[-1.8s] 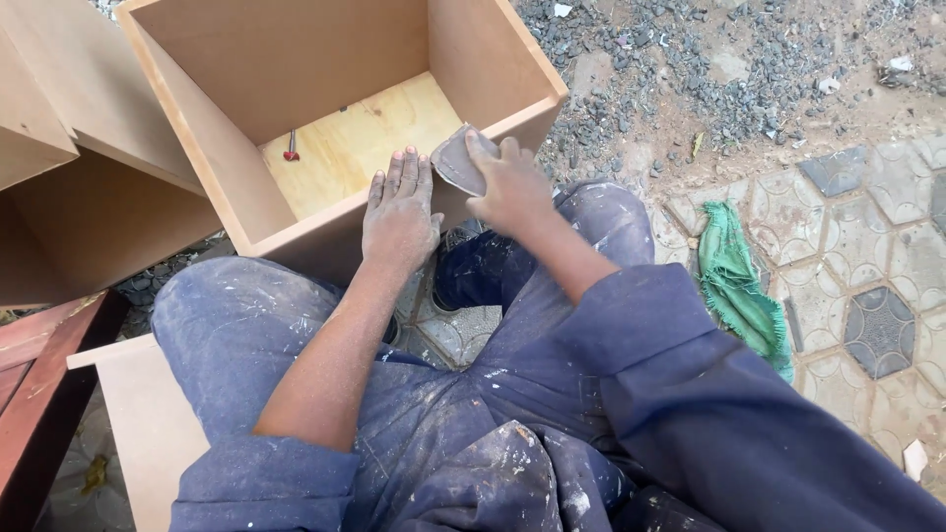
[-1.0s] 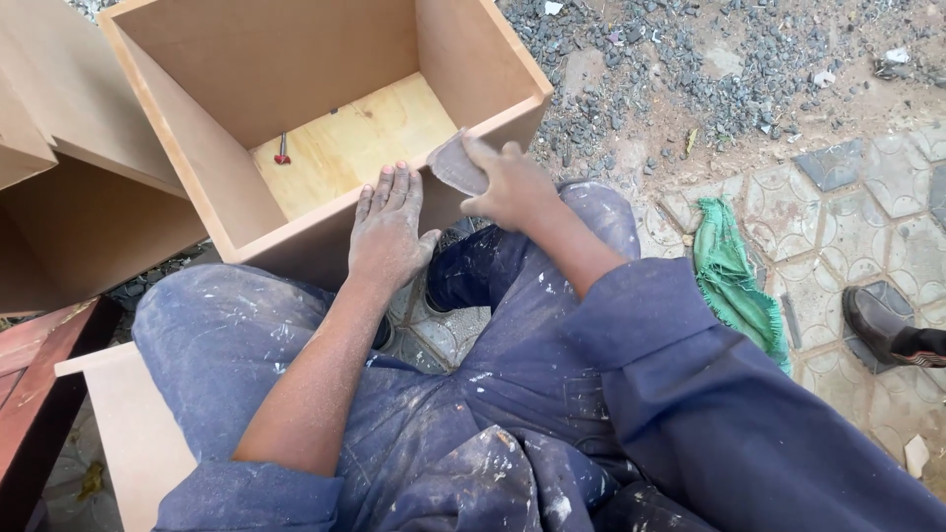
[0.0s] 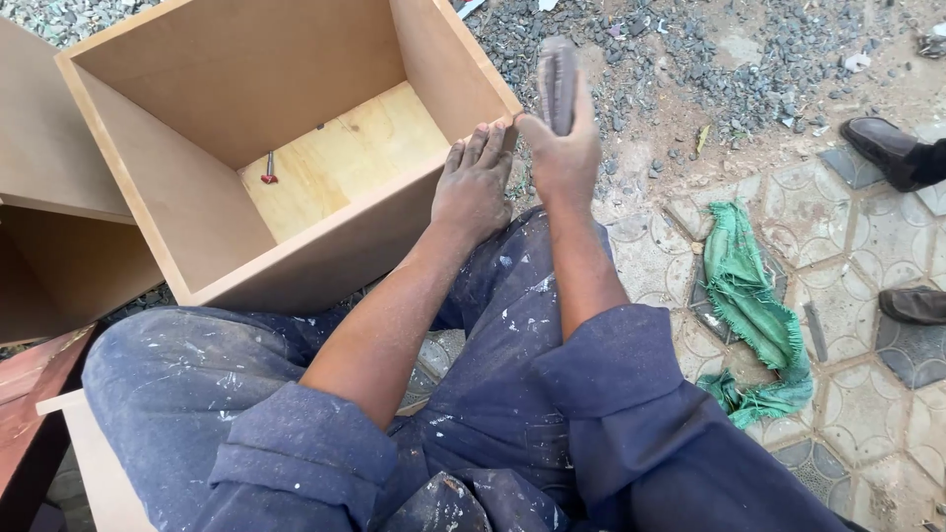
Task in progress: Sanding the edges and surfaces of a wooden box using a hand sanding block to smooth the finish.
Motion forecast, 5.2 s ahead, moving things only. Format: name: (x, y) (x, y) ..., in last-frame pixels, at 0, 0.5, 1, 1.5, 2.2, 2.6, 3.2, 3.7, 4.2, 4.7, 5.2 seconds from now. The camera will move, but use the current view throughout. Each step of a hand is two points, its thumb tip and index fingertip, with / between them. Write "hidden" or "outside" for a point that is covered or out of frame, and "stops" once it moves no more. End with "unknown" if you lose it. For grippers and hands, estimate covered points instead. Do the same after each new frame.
open-top wooden box: (296, 145) (296, 145) (296, 145) (309, 142) (279, 166) (254, 172) (290, 161) (279, 164) (290, 168) (286, 179) (303, 176)
grey hand sanding block: (557, 86) (579, 84) (535, 93) (352, 231) (291, 286) (442, 185) (438, 196) (385, 230) (383, 232) (459, 178) (400, 215)
left hand: (505, 200)/(501, 154) (482, 194)/(471, 177) (377, 295)/(345, 260) (266, 242)/(279, 231) (219, 231)/(232, 213) (257, 230)/(272, 207) (335, 252)/(316, 246) (329, 260)/(309, 260) (316, 257)/(314, 259) (319, 258)/(308, 258) (357, 247)/(314, 261)
right hand: (524, 127)/(580, 70) (542, 111)/(592, 72) (515, 137)/(558, 70) (366, 273)/(367, 202) (310, 326)/(292, 253) (440, 210)/(432, 176) (415, 205)/(456, 181) (344, 229)/(400, 220) (342, 233)/(403, 215) (422, 176)/(477, 167) (368, 207)/(425, 197)

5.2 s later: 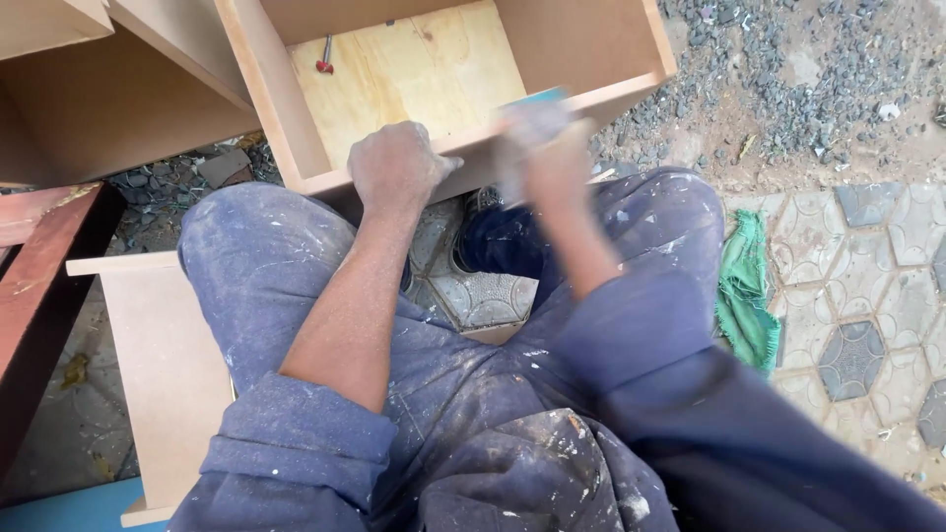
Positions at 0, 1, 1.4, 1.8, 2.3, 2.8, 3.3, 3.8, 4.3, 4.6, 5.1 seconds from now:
open-top wooden box: (436, 66) (444, 56) (440, 55) (442, 51) (444, 55) (441, 47) (440, 48) (435, 43) (438, 40) (436, 30) (431, 25)
grey hand sanding block: (532, 140) (511, 149) (629, 108) (623, 111) (617, 103) (566, 132) (555, 130) (528, 137) (523, 143) (588, 110) (610, 101)
left hand: (461, 163)/(413, 164) (450, 159)/(429, 155) (468, 160)/(424, 162) (469, 161)/(425, 165) (475, 162)/(431, 160) (469, 160)/(443, 156) (469, 160)/(442, 159) (470, 155)/(438, 154) stops
right hand: (512, 121)/(556, 130) (474, 128)/(508, 136) (616, 87)/(629, 95) (607, 89)/(653, 91) (610, 145)/(628, 79) (570, 169)/(570, 119) (565, 157)/(556, 114) (541, 167)/(535, 118) (534, 175)/(532, 138) (575, 132)/(598, 94) (583, 111)/(584, 93)

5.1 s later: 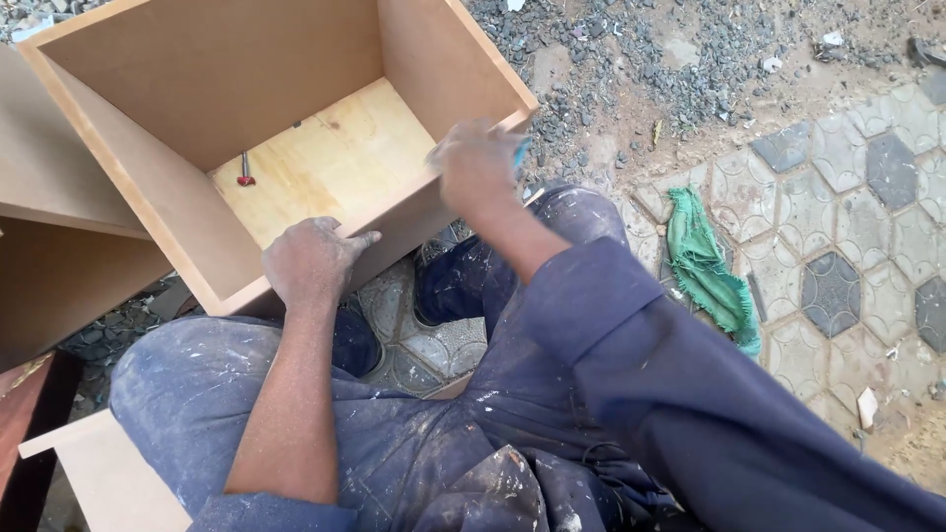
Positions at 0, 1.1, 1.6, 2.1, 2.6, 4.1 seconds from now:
open-top wooden box: (293, 140) (316, 150) (333, 148) (318, 166) (330, 142) (331, 148)
grey hand sanding block: (480, 154) (432, 199) (380, 225) (463, 158) (251, 297) (461, 181)
left hand: (367, 236)/(341, 243) (368, 249)/(350, 247) (316, 257)/(305, 249) (279, 243)/(281, 254) (197, 247)/(217, 245) (194, 223)/(218, 260)
right hand: (458, 171)/(456, 153) (441, 221)/(422, 189) (415, 248)/(373, 206) (496, 166)/(456, 143) (300, 288)/(233, 289) (436, 177)/(473, 144)

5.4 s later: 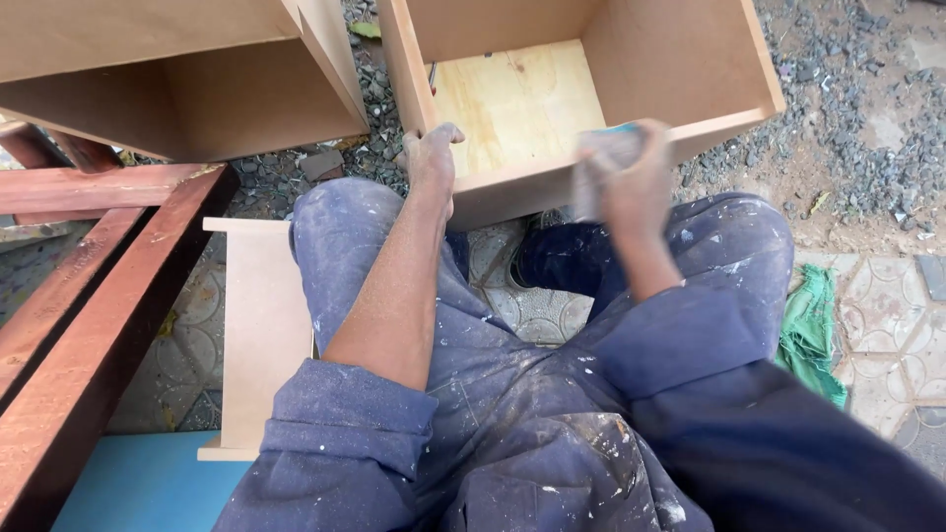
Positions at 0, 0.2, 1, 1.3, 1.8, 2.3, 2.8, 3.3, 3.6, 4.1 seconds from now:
open-top wooden box: (569, 83) (571, 82) (577, 94) (580, 95) (573, 87) (583, 68) (570, 65) (566, 52) (560, 52) (557, 49)
grey hand sanding block: (606, 168) (535, 192) (485, 194) (661, 150) (633, 157) (550, 179) (606, 154) (565, 155) (476, 161) (471, 160)
left hand: (461, 135)/(424, 132) (462, 135)/(424, 133) (453, 134)/(422, 138) (440, 108)/(424, 133) (440, 107)/(423, 131) (453, 137)/(410, 120) (521, 211)/(515, 160) (452, 159)/(443, 166) (434, 141)/(422, 147) (424, 126)/(417, 150)
right hand: (585, 150)/(637, 117) (513, 172)/(566, 141) (462, 184)/(512, 148) (650, 137)/(706, 121) (619, 143)/(674, 123) (523, 167)/(579, 138) (576, 157)/(617, 128) (539, 199)/(543, 145) (501, 196)/(461, 155) (488, 185)/(456, 173)

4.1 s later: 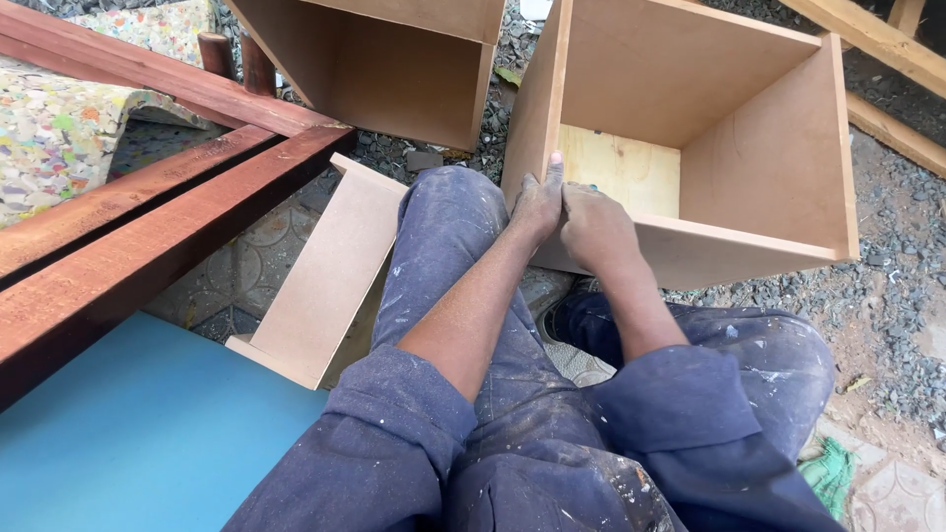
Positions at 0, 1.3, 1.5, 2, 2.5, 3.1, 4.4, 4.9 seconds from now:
open-top wooden box: (683, 140) (683, 143) (677, 141) (675, 168) (705, 180) stops
grey hand sanding block: (582, 197) (619, 217) (731, 236) (767, 249) (617, 291) (669, 300) (659, 310) (654, 316)
left hand: (554, 157)/(530, 179) (552, 178)/(536, 191) (554, 178)/(533, 189) (549, 180)/(532, 196) (589, 219)/(536, 176) (635, 278)/(619, 213) (606, 281)/(581, 214) (626, 287)/(625, 228)
right hand: (589, 222)/(564, 204) (602, 259)/(596, 204) (696, 241)/(721, 213) (738, 257)/(755, 229) (635, 313)/(609, 282) (678, 317)/(670, 291) (672, 321)/(664, 304) (660, 327)/(659, 312)

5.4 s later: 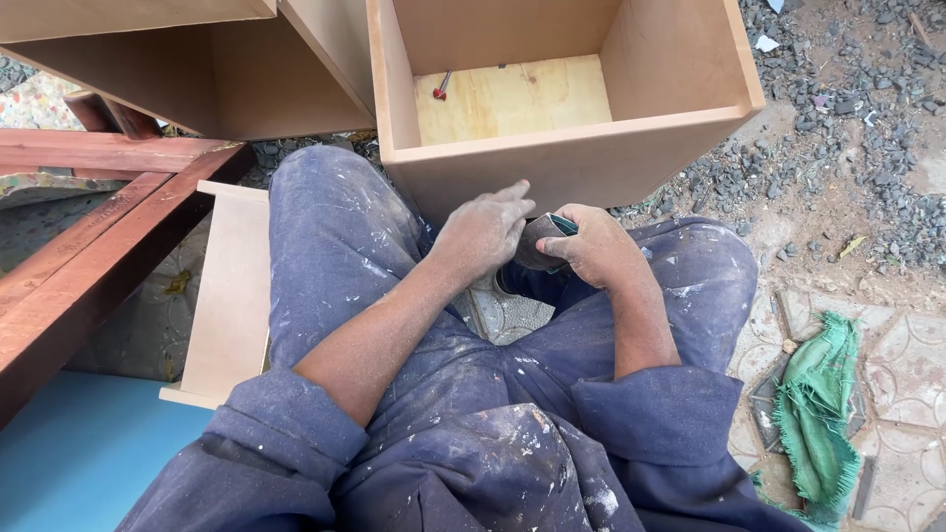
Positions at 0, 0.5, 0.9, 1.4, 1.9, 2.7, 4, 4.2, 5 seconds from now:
open-top wooden box: (554, 86) (554, 86) (554, 86) (554, 86) (554, 86) (537, 76) (564, 43) (556, 37) (552, 20)
grey hand sanding block: (545, 239) (610, 199) (569, 227) (560, 239) (556, 247) (532, 242) (546, 215) (529, 213) (546, 233)
left hand: (520, 220)/(531, 203) (502, 224)/(471, 158) (534, 199)/(540, 180) (609, 180)/(613, 178) (680, 185)/(681, 195) (465, 182)/(432, 162) (545, 51)/(494, 60) (503, 10)/(481, 19) (482, 67)/(450, 99)
right hand: (547, 250)/(550, 238) (611, 203)/(614, 191) (574, 239)/(576, 237) (564, 250)/(566, 240) (561, 254)/(564, 237) (545, 247)/(542, 233) (562, 206)/(567, 198) (550, 205)/(560, 214) (557, 211)/(572, 215)

